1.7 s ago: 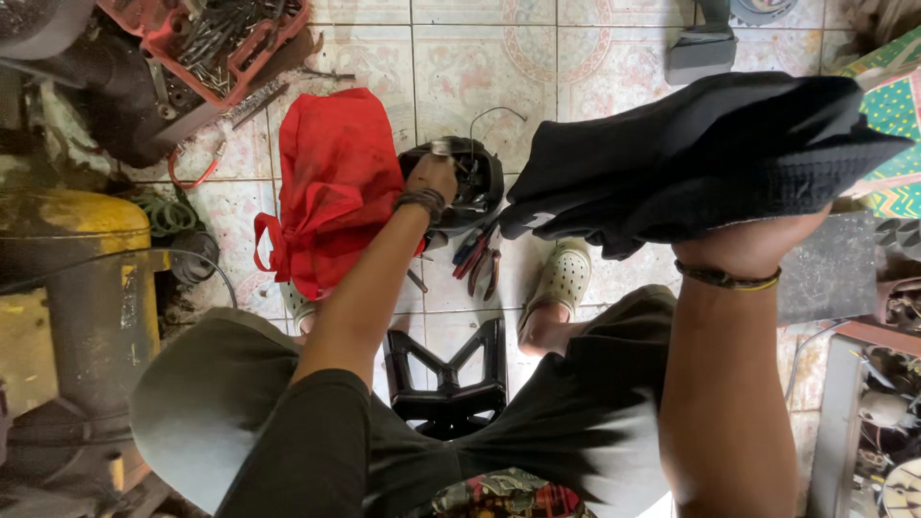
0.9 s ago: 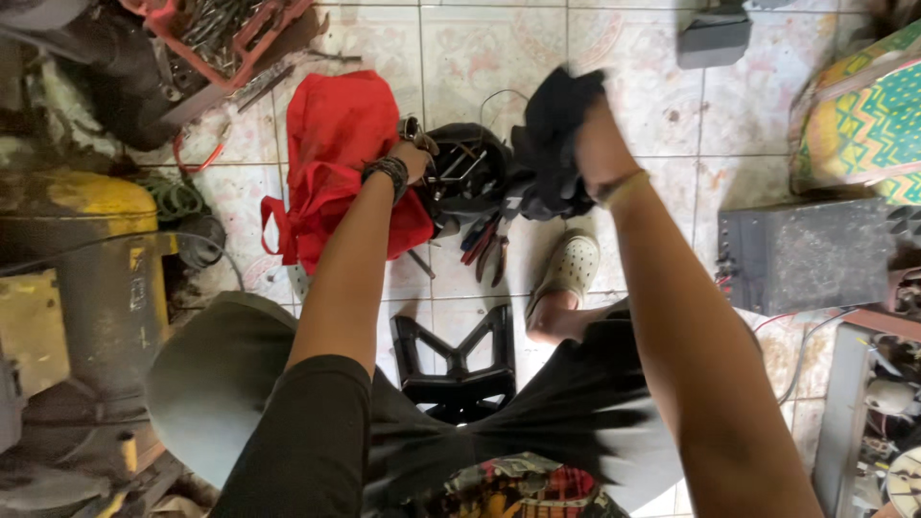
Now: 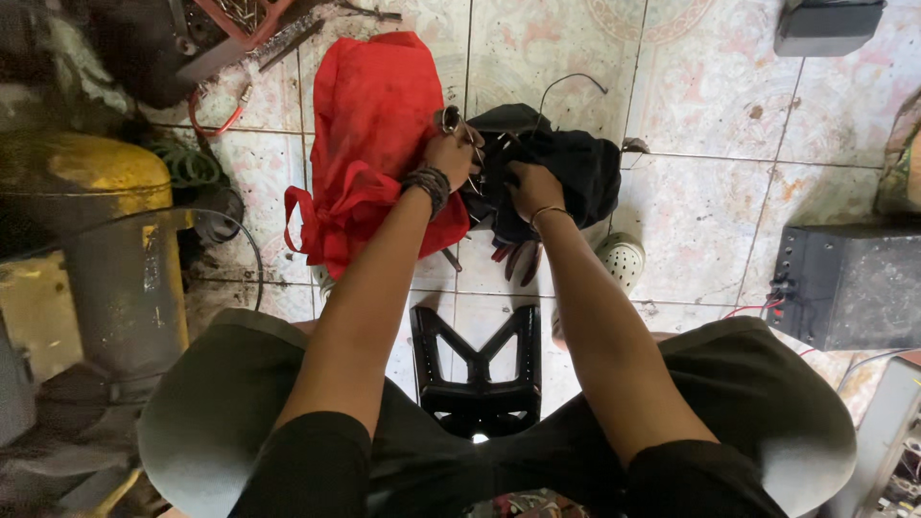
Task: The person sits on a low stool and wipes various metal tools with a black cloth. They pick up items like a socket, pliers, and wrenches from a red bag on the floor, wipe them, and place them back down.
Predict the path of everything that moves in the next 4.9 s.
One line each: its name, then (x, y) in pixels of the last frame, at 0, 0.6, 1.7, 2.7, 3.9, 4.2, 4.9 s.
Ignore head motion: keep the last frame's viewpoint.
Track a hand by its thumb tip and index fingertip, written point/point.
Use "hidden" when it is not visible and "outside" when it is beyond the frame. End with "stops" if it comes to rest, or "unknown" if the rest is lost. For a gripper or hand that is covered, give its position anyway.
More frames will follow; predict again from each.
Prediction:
black cloth: (568, 173) (571, 172) (575, 179) (565, 183) (577, 175) (576, 175) (596, 192)
metal wire clamp tool with round socket head: (460, 135) (460, 123) (480, 134) (464, 128) (478, 120) (466, 96) (492, 94)
left hand: (481, 147)/(498, 142) (493, 122)/(496, 126) (490, 152)/(493, 144) (478, 136)/(489, 131) (485, 121)/(499, 118) (476, 98)/(489, 98) (490, 33)/(498, 92)
right hand: (504, 189)/(499, 175) (498, 177)/(494, 170) (501, 189)/(502, 181) (483, 184)/(491, 182) (499, 184)/(508, 177) (489, 171)/(506, 184) (598, 176)/(607, 173)

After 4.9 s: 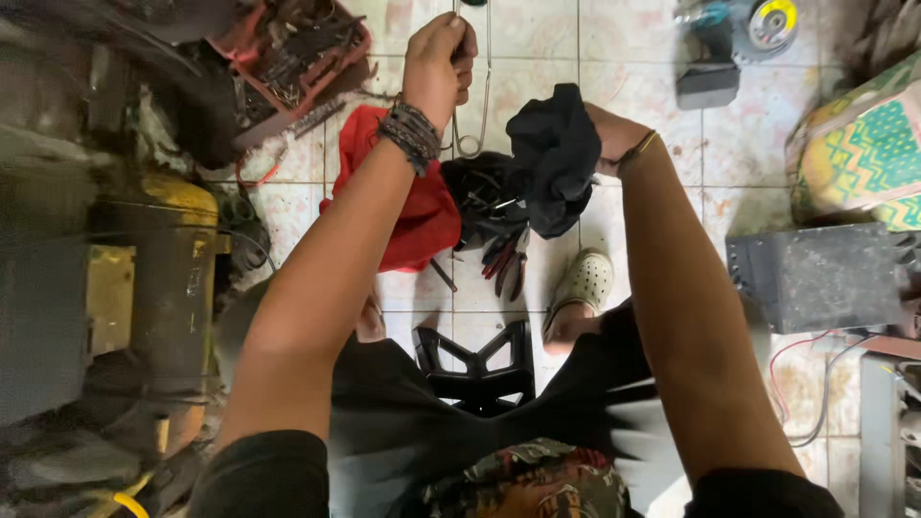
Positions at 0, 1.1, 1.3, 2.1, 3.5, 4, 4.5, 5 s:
black cloth: (554, 155) (509, 138) (508, 140) (501, 114) (493, 175) (520, 150) (514, 168) (518, 167)
metal wire clamp tool with round socket head: (472, 58) (494, 36) (493, 27) (478, 56) (501, 46) (530, 24) (525, 38) (522, 36)
left hand: (468, 20)/(475, 55) (486, 69)/(510, 67) (502, 67)/(498, 75) (458, 44)/(457, 45) (413, 16)/(454, 29) (472, 54)/(491, 42) (511, 73)/(531, 90) (514, 67)/(531, 80)
right hand: (554, 144)/(559, 140) (508, 121)/(493, 93) (516, 107)/(504, 72) (504, 125)/(508, 94) (511, 129)/(487, 96) (524, 117)/(506, 85) (513, 124)/(499, 98) (514, 122)/(505, 100)

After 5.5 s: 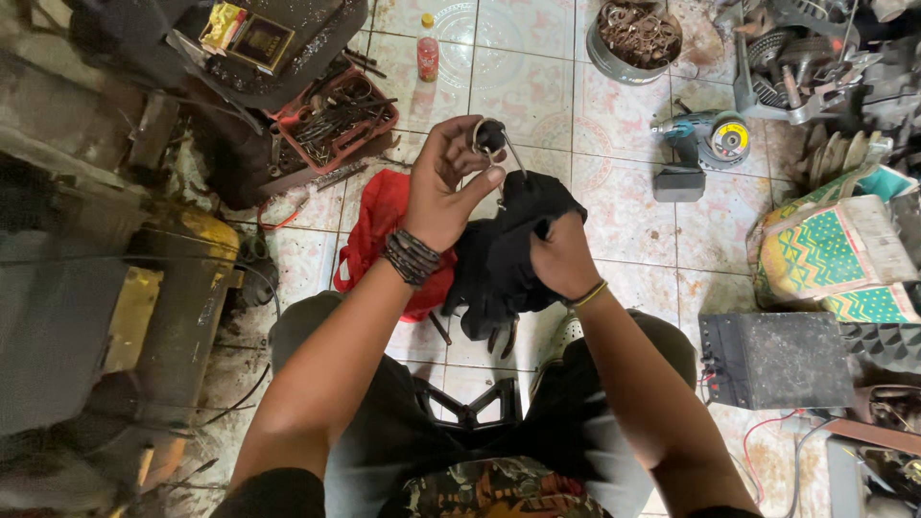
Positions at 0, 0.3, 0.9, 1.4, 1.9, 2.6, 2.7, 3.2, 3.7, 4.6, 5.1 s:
black cloth: (512, 242) (524, 222) (538, 228) (550, 226) (561, 223) (544, 217) (537, 214) (528, 230) stops
metal wire clamp tool with round socket head: (495, 147) (499, 154) (517, 157) (540, 149) (548, 150) (517, 165) (515, 163) (518, 178) (518, 180) (513, 187) (513, 185)
left hand: (505, 176)/(482, 120) (509, 189)/(484, 134) (387, 124)/(388, 107) (413, 139)/(413, 115) (410, 134)/(410, 115) (487, 173)/(493, 145) (488, 173)/(494, 146) (496, 186)/(500, 163) (499, 195)/(503, 172) (487, 196)/(497, 175) (488, 195)/(498, 176)
right hand: (533, 223)/(530, 211) (531, 217)/(532, 207) (552, 223)/(540, 211) (563, 188)/(560, 217) (575, 192)/(573, 207) (536, 189)/(543, 206) (536, 193)/(542, 208) (531, 210)/(538, 216) (540, 211)/(539, 216) (523, 208)/(532, 230) (532, 210)/(536, 225)

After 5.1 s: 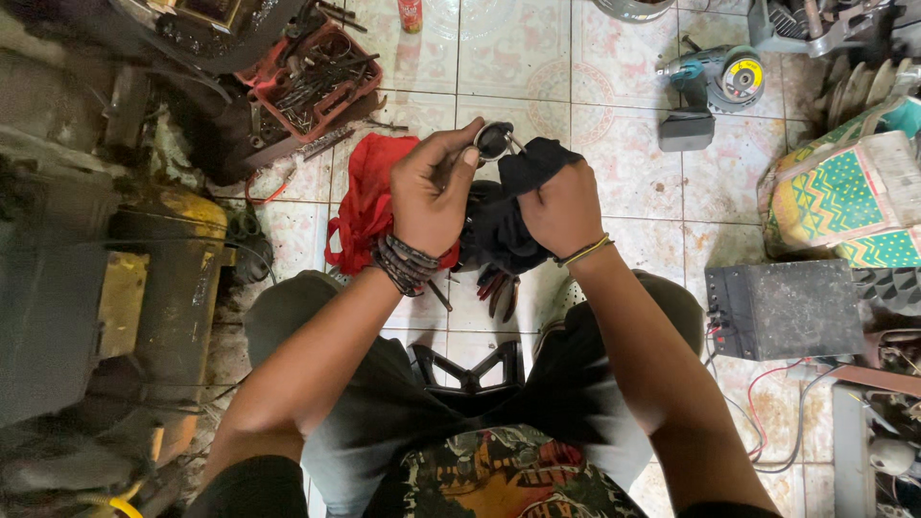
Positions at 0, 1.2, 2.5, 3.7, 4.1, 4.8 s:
black cloth: (515, 199) (505, 203) (498, 215) (506, 215) (503, 211) (497, 210)
right hand: (521, 171)/(526, 187) (514, 174)/(507, 168) (500, 194)/(491, 178) (503, 184)/(496, 163) (500, 178)/(492, 155) (496, 169)/(485, 147)

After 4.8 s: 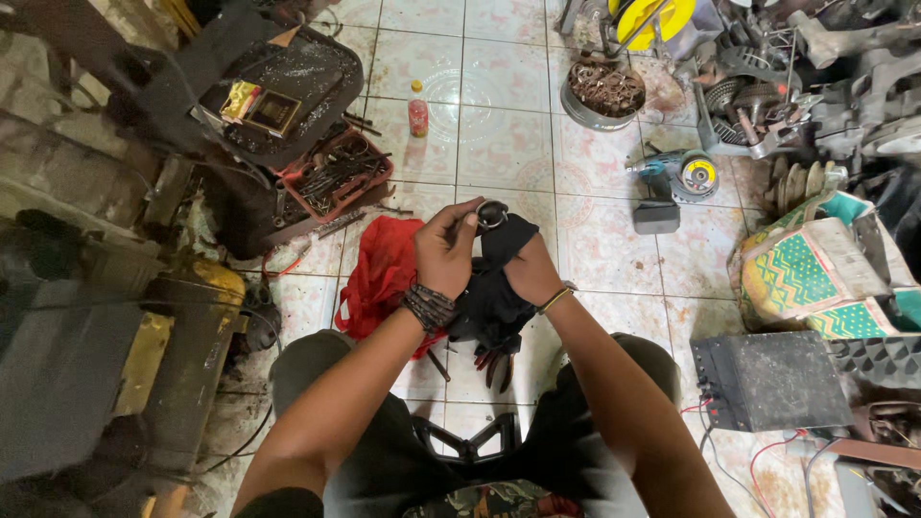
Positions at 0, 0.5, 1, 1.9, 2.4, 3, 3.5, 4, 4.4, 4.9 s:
metal wire clamp tool with round socket head: (492, 217) (490, 217) (495, 219) (497, 210) (470, 198) (471, 202) (475, 206) (475, 211) (472, 211) (467, 211)
left hand: (471, 222)/(480, 207) (469, 224)/(479, 210) (471, 224)/(482, 210) (485, 229)/(481, 198) (472, 210)/(472, 181) (482, 217)/(472, 190) (490, 225)/(478, 193) (443, 214)/(470, 194) stops
right hand: (491, 239)/(481, 222) (495, 241)/(488, 220) (500, 243)/(490, 228) (497, 246)/(495, 221) (486, 264)/(479, 240) (484, 244)/(496, 255) (494, 244)/(502, 250) (495, 243)/(504, 256) (499, 248)/(510, 264) (489, 244)/(508, 265)

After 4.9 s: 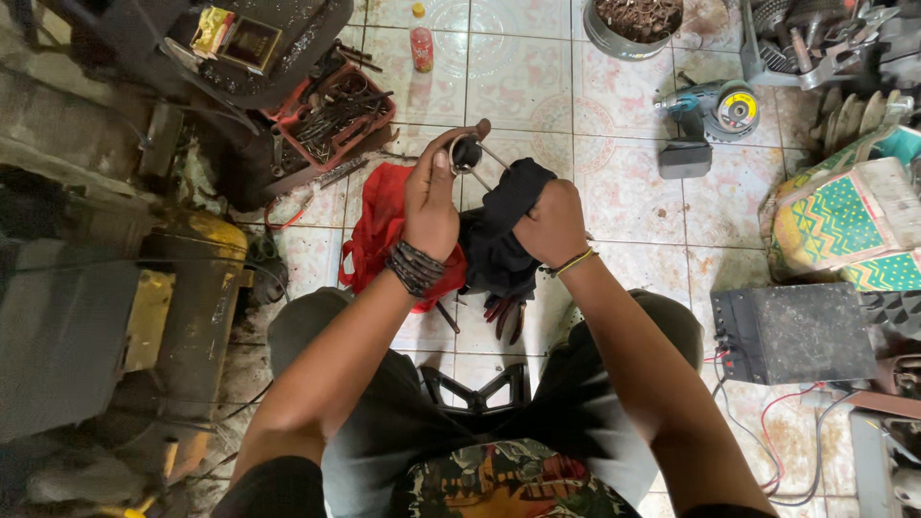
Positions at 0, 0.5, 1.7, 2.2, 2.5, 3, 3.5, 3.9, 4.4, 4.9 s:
black cloth: (504, 224) (504, 223) (504, 221) (502, 221) (504, 216) (501, 219) (501, 214) (499, 215) (506, 218) (492, 243)
metal wire clamp tool with round socket head: (473, 160) (475, 161) (473, 157) (471, 156) (471, 153) (470, 155) (472, 150) (471, 150) (495, 123) (447, 143)
left hand: (441, 163)/(474, 138) (443, 161)/(475, 137) (442, 158)/(471, 137) (440, 158)/(466, 136) (442, 157)/(467, 135) (445, 152)/(471, 130) (439, 155)/(467, 133) (445, 151)/(469, 128) (491, 169)/(503, 145) (455, 138)/(495, 151)
right hand: (499, 196)/(520, 220) (498, 192)/(514, 213) (508, 190)/(527, 221) (510, 191)/(530, 224) (509, 182)/(534, 221) (512, 190)/(532, 225) (517, 194)/(529, 222) (508, 186)/(525, 218) (516, 194)/(507, 183) (489, 205)/(490, 177)

